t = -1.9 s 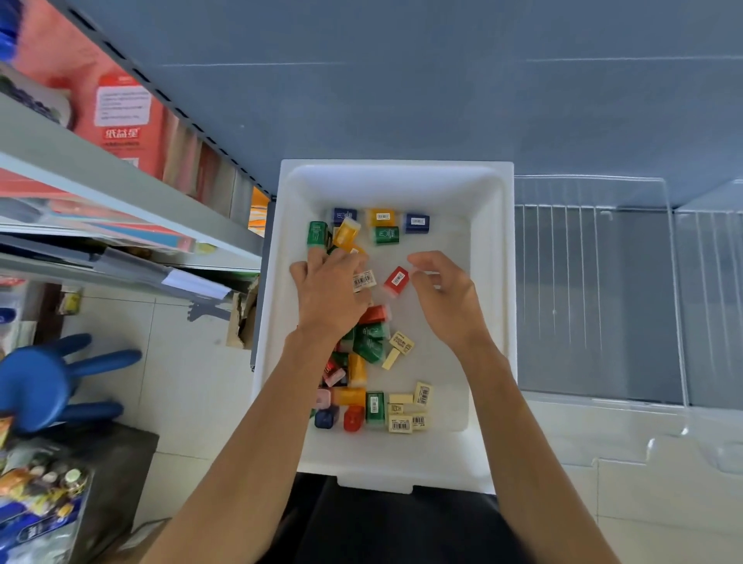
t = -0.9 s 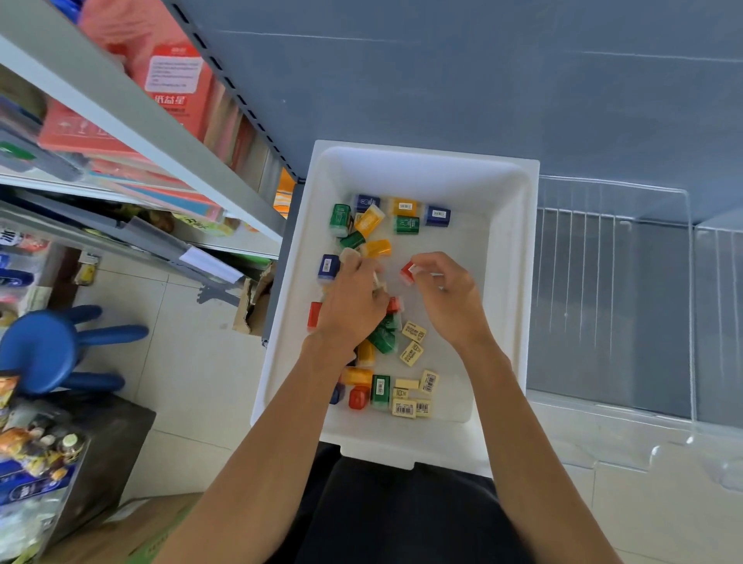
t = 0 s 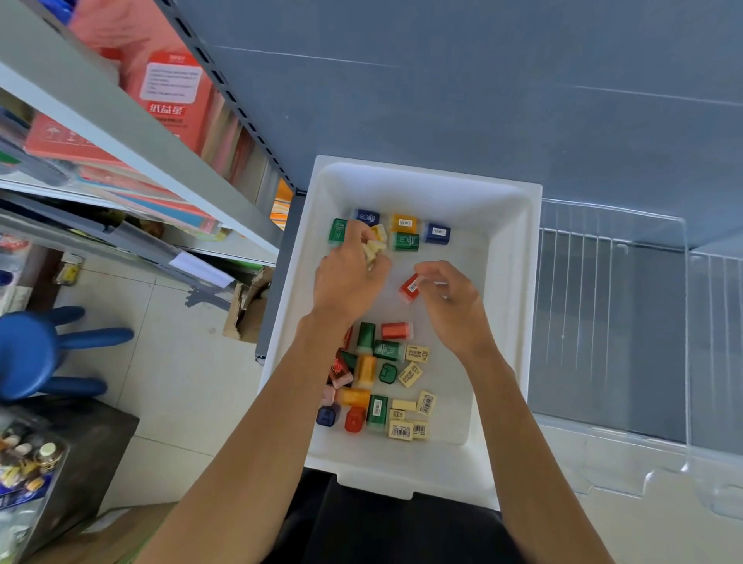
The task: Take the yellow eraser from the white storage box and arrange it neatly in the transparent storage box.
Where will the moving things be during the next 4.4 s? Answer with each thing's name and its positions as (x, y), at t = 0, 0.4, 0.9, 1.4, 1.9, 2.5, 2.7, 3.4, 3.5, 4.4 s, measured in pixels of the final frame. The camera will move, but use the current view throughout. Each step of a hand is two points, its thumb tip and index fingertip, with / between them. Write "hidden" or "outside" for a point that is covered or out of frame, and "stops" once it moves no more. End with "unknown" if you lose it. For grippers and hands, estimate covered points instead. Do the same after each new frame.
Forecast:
handful of yellow erasers: (374, 247) (372, 241) (370, 236) (379, 252) (390, 261) (404, 339) (411, 356) (426, 364) (426, 372) (431, 411)
left hand: (383, 250)/(372, 235) (382, 247)/(368, 244) (378, 236)/(358, 225) (387, 251)/(367, 233) (416, 262)/(401, 257) (432, 351)/(431, 331) (440, 380)/(437, 357) (426, 371)/(433, 352) (425, 379)/(432, 357) (437, 407)/(437, 392)
right hand: (424, 278)/(414, 265) (426, 265)/(414, 255) (427, 252)/(417, 244) (433, 256)/(423, 246) (443, 270)/(432, 257) (451, 312)/(441, 302) (462, 323)/(451, 309) (461, 341)/(450, 323) (462, 339)/(452, 322) (454, 347)/(442, 329)

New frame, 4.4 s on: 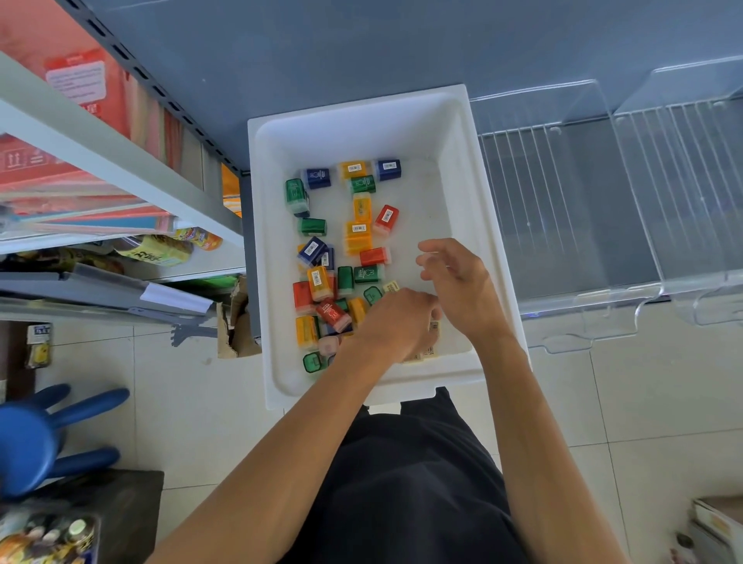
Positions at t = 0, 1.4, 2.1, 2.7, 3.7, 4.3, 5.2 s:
handful of yellow erasers: (432, 324) (440, 329) (426, 338) (430, 347) (391, 273) (406, 273) outside
left hand: (436, 318)/(432, 308) (443, 336)/(435, 325) (428, 346)/(428, 339) (440, 341)/(421, 341) (406, 237)/(427, 241) (424, 223)/(433, 251) outside
right hand: (432, 253)/(417, 242) (436, 259)/(422, 247) (426, 276)/(436, 256) (439, 272)/(447, 257) (451, 271)/(453, 256) (463, 280)/(461, 264) outside

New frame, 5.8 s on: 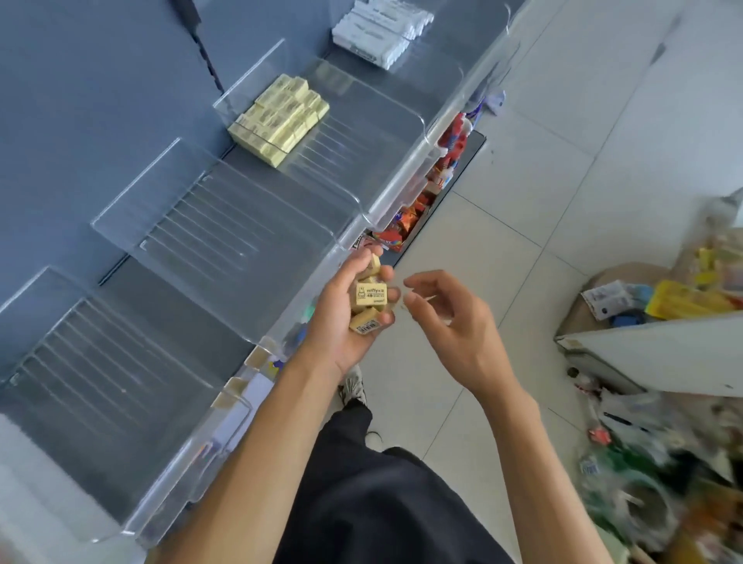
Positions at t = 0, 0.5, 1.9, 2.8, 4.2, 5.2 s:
handful of yellow erasers: (368, 299) (411, 171) (307, 107) (308, 117) (316, 112) (305, 139)
yellow eraser: hidden hidden (323, 81) (323, 87) (320, 94) (318, 117)
left hand: (371, 250)/(382, 250) (407, 138)/(420, 137) (318, 85)/(306, 84) (305, 102)/(302, 103) (321, 103)/(323, 101) (306, 130)/(310, 128)
right hand: (405, 291)/(402, 286) (415, 181)/(421, 165) (325, 86)/(314, 78) (332, 85)/(325, 78) (328, 90)/(320, 87) (326, 118)/(314, 111)

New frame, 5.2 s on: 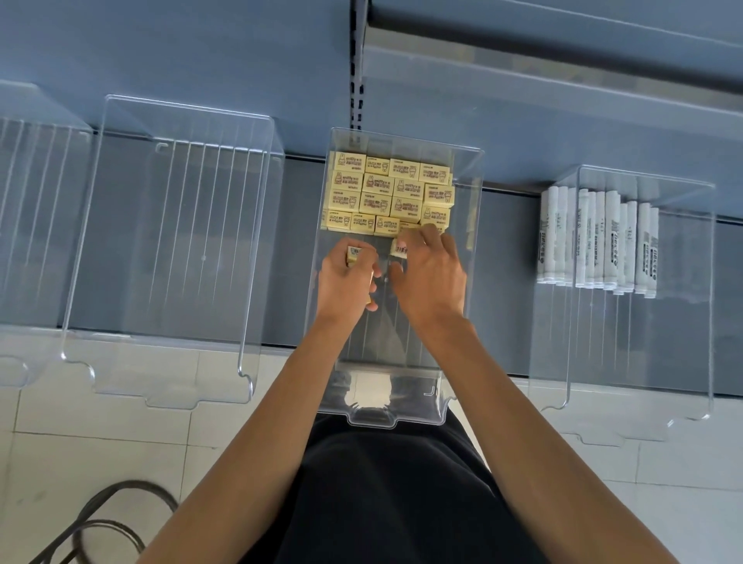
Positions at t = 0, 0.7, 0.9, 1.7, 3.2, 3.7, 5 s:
yellow eraser: (399, 248) (400, 252) (400, 252) (411, 240) (406, 229) stops
right hand: (402, 259)/(405, 238) (403, 268)/(406, 237) (404, 270)/(403, 242) (418, 246)/(417, 230) (393, 261)/(412, 223) (384, 265)/(417, 218) (401, 276)/(425, 237)

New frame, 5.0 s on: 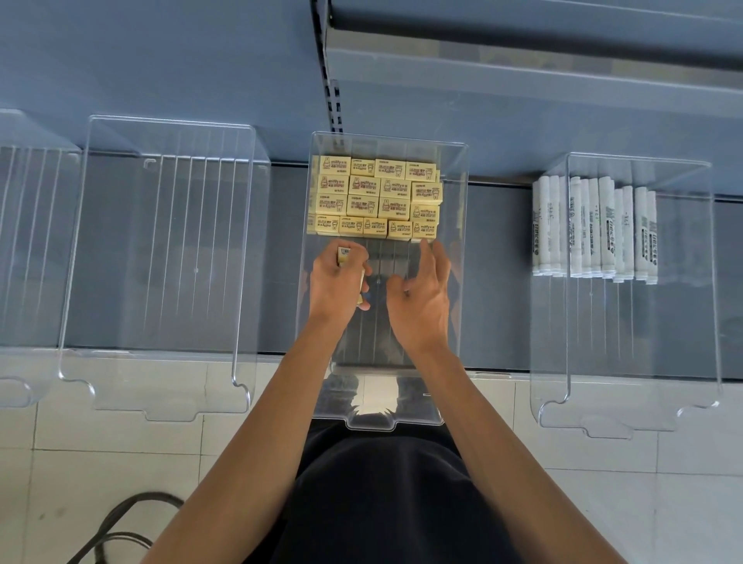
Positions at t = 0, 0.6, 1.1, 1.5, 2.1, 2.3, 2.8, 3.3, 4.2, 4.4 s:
handful of yellow erasers: (345, 257) (346, 261) (366, 287) (361, 318) (350, 319) (354, 313) (341, 284) (277, 254) (276, 266) (277, 264)
yellow eraser: hidden hidden hidden (381, 276) (379, 282) (389, 267) (360, 231) (325, 222) (327, 241) (325, 241)
left hand: (358, 250)/(364, 252) (359, 254)/(365, 257) (390, 249)/(399, 263) (369, 254)/(390, 302) (343, 284)/(386, 276) (354, 291)/(383, 265) (328, 242)/(361, 250) (259, 233)/(288, 224) (257, 249)/(282, 239) (260, 246)/(284, 236)
right hand: (394, 276)/(416, 235) (391, 276)/(409, 241) (396, 281)/(391, 264) (380, 283)/(375, 277) (382, 297)/(384, 275) (392, 281)/(396, 264) (369, 243)/(368, 228) (337, 227)/(340, 218) (337, 243)/(338, 245) (340, 243)/(335, 246)

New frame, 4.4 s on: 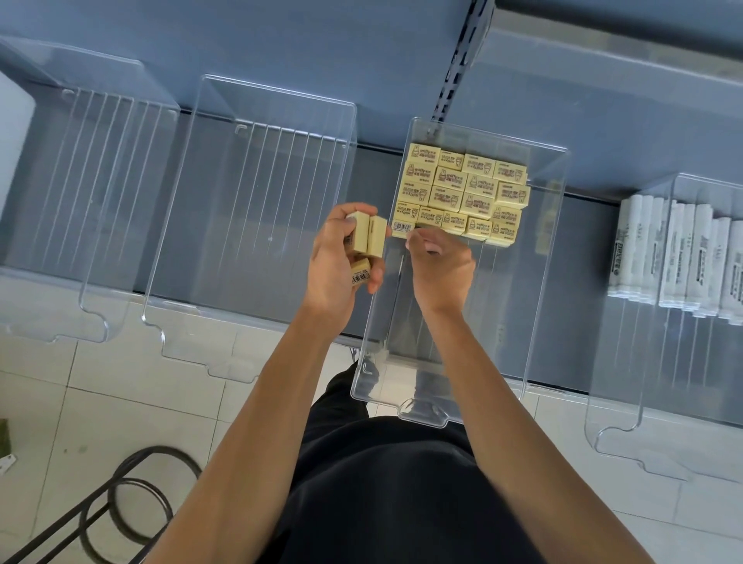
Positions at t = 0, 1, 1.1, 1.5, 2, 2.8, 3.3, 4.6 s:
handful of yellow erasers: (365, 244) (390, 241) (389, 236) (381, 224) (378, 223) (372, 228) (374, 229) (475, 222)
left hand: (350, 224)/(377, 217) (408, 240)/(402, 222) (405, 236)/(402, 218) (394, 223)/(393, 210) (390, 222)/(391, 209) (384, 226)/(384, 214) (390, 230)/(383, 211) (510, 236)/(508, 215)
right hand: (418, 233)/(411, 235) (405, 257)/(408, 229) (406, 257)/(410, 226) (411, 256)/(411, 246) (398, 250)/(407, 236) (416, 234)/(408, 236) (403, 233)/(417, 232) (537, 235)/(515, 234)

